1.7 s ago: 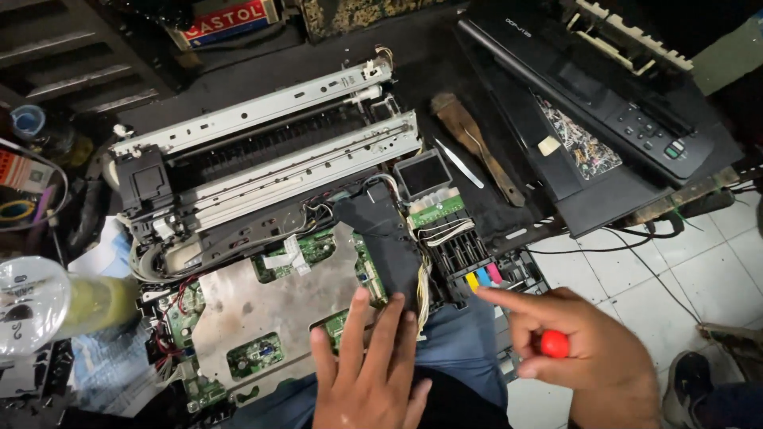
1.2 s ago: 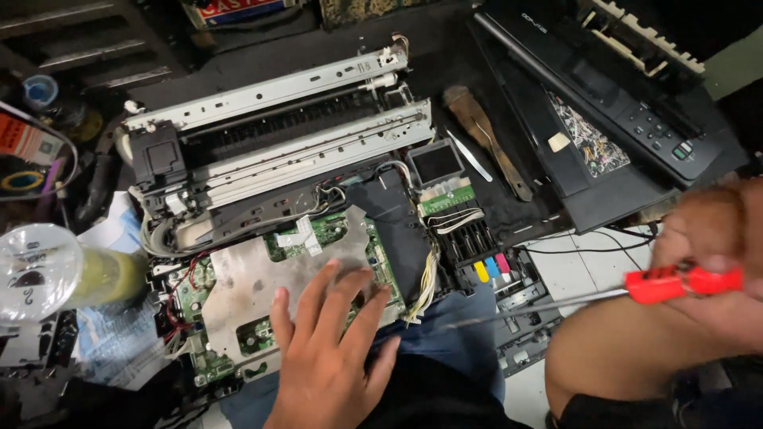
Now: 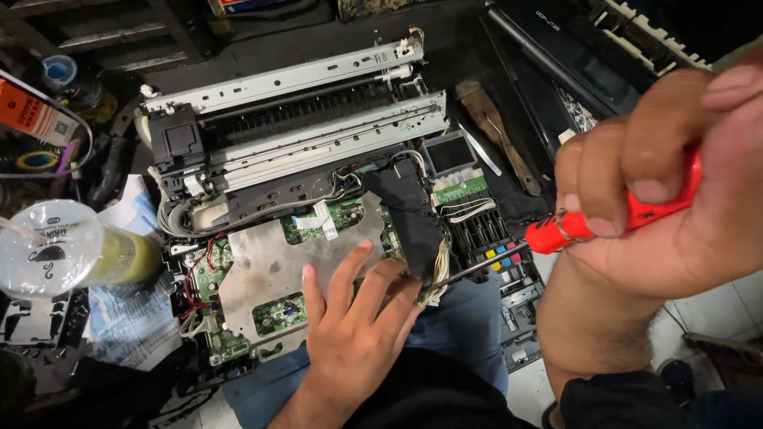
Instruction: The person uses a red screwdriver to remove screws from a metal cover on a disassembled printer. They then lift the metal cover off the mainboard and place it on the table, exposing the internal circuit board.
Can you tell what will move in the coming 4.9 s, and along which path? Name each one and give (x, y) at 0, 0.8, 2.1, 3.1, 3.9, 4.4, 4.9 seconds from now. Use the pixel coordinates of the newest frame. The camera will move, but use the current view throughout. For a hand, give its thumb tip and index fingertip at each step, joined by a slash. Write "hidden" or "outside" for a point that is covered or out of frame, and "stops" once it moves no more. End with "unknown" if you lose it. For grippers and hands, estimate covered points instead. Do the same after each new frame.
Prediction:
red-handled screwdriver: (542, 236) (528, 246) (481, 311) (491, 309) (486, 306) (530, 354) (562, 328)
left hand: (412, 292)/(412, 287) (413, 287)/(412, 286) (414, 299)/(409, 290) (414, 297)/(410, 288) (415, 297)/(409, 290) (407, 284)/(405, 286) (422, 314)/(431, 272)
right hand: (742, 115)/(710, 106) (739, 149)/(693, 130) (606, 308)/(576, 263) (639, 308)/(599, 261) (577, 265)/(577, 212) (627, 397)/(541, 338) (679, 395)/(548, 289)

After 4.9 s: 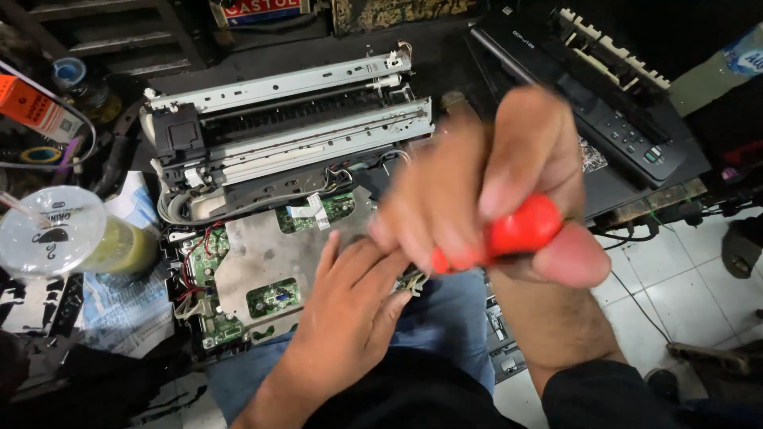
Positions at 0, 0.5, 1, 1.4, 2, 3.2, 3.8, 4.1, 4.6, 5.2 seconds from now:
red-handled screwdriver: (501, 236) (448, 250) (468, 219) (407, 227) (484, 234) (547, 272) (538, 273) (552, 267) (576, 256) (529, 81)
left hand: (406, 294)/(415, 256) (420, 274)/(403, 284) (418, 277)/(433, 275) (426, 267)/(413, 260) (389, 281)/(396, 277) (397, 278)/(400, 272) (410, 278)/(402, 273) (405, 280)/(401, 255) (378, 178)/(375, 191) (426, 195)/(433, 173)
right hand: (578, 269)/(492, 212) (482, 218)/(439, 176) (555, 251)/(374, 167) (430, 308)/(453, 167) (489, 246)/(454, 164) (566, 273)/(530, 255) (523, 300)/(499, 266) (541, 288)/(515, 260) (586, 257)/(550, 243) (589, 8)/outside

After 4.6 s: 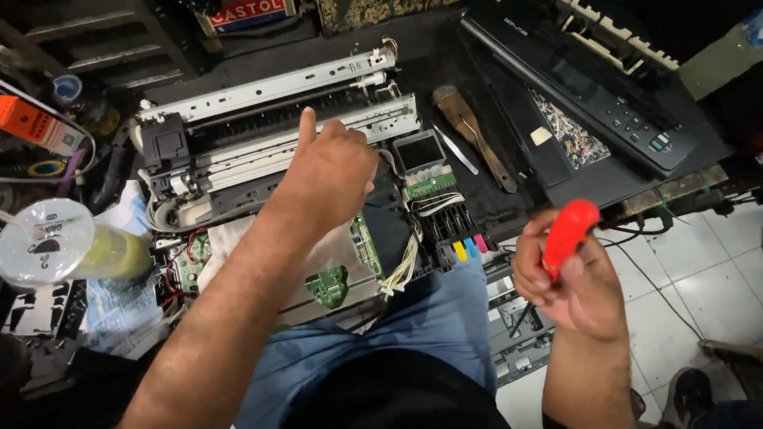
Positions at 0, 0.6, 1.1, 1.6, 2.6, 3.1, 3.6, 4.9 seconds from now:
red-handled screwdriver: (557, 256) (470, 77) (371, 94) (362, 100) (331, 120) (338, 114) (347, 110) (467, 124)
left hand: (362, 179)/(358, 193) (394, 196)/(405, 174) (375, 181)/(377, 188) (367, 182)/(359, 193) (369, 202)/(362, 194) (364, 165)/(359, 170) (382, 166)/(347, 164) (360, 213)/(341, 191)
right hand: (565, 257)/(530, 242) outside (387, 30)/outside (375, 37)/outside (348, 14)/(316, 8) outside/(295, 33) outside/(314, 44) (531, 11)/(488, 5)

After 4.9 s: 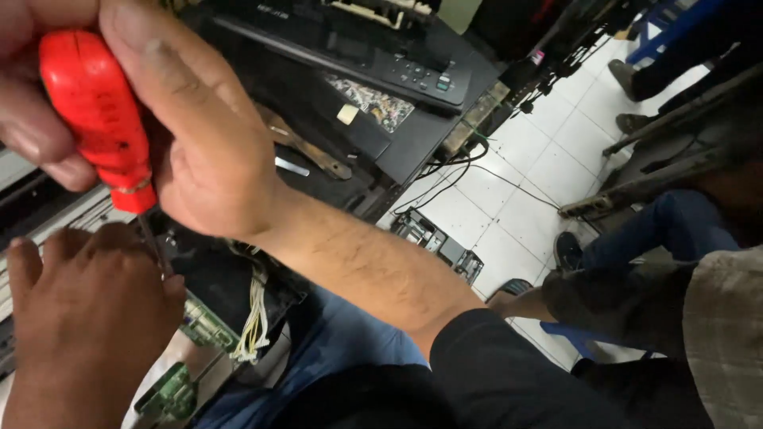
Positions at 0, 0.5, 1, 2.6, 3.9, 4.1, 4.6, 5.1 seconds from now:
red-handled screwdriver: (131, 191) (222, 176) (245, 164) (313, 159) (275, 135) hidden hidden hidden
left hand: (176, 286)/(141, 272) (150, 286)/(158, 279) (171, 295)/(175, 265) (156, 248)/(134, 271) outside outside outside outside
right hand: (125, 28)/(14, 46) (303, 11)/(199, 61) (372, 29)/(285, 47) (405, 53)/(391, 86) (223, 42)/(249, 54) unknown

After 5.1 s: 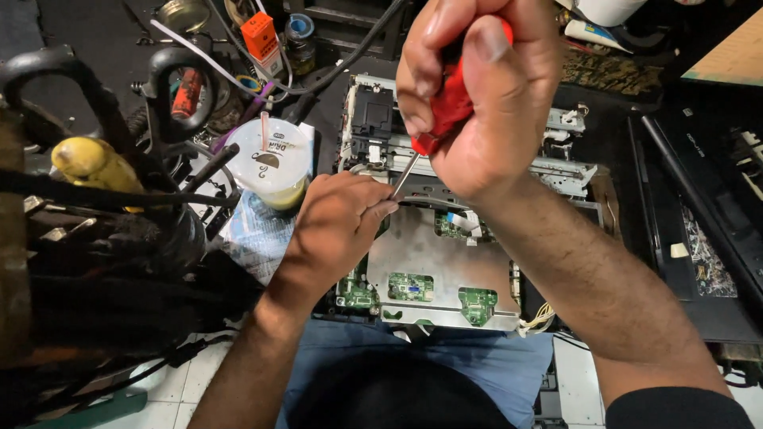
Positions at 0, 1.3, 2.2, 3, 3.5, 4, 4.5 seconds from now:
red-handled screwdriver: (428, 139) (428, 141) (427, 128) (466, 148) (526, 133) (488, 138) (416, 143)
left hand: (398, 207)/(391, 193) (436, 172)/(425, 165) (420, 181)/(424, 163) (395, 201)/(378, 194) (394, 234)/(377, 197) (325, 210)/(348, 229) (366, 205)/(362, 204)
right hand: (480, 27)/(444, 40) (463, 102)/(435, 92) (452, 130)/(453, 95) (485, 116)/(477, 63) (591, 107)/(589, 75) (554, 84)/(545, 54) (434, 97)/(414, 59)

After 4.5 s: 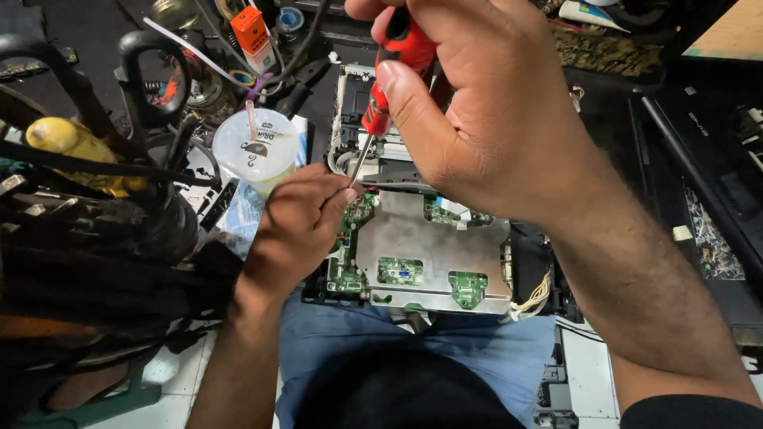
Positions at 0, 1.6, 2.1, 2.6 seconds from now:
red-handled screwdriver: (378, 117) (336, 111) (311, 105) (359, 110)
left hand: (353, 191)/(350, 190) (339, 159)/(348, 185) (346, 176)/(331, 197) (343, 172)/(350, 168)
right hand: (392, 69)/(369, 31) (273, 40)/(378, 56) (267, 93)/(236, 68) (358, 80)/(331, 57)

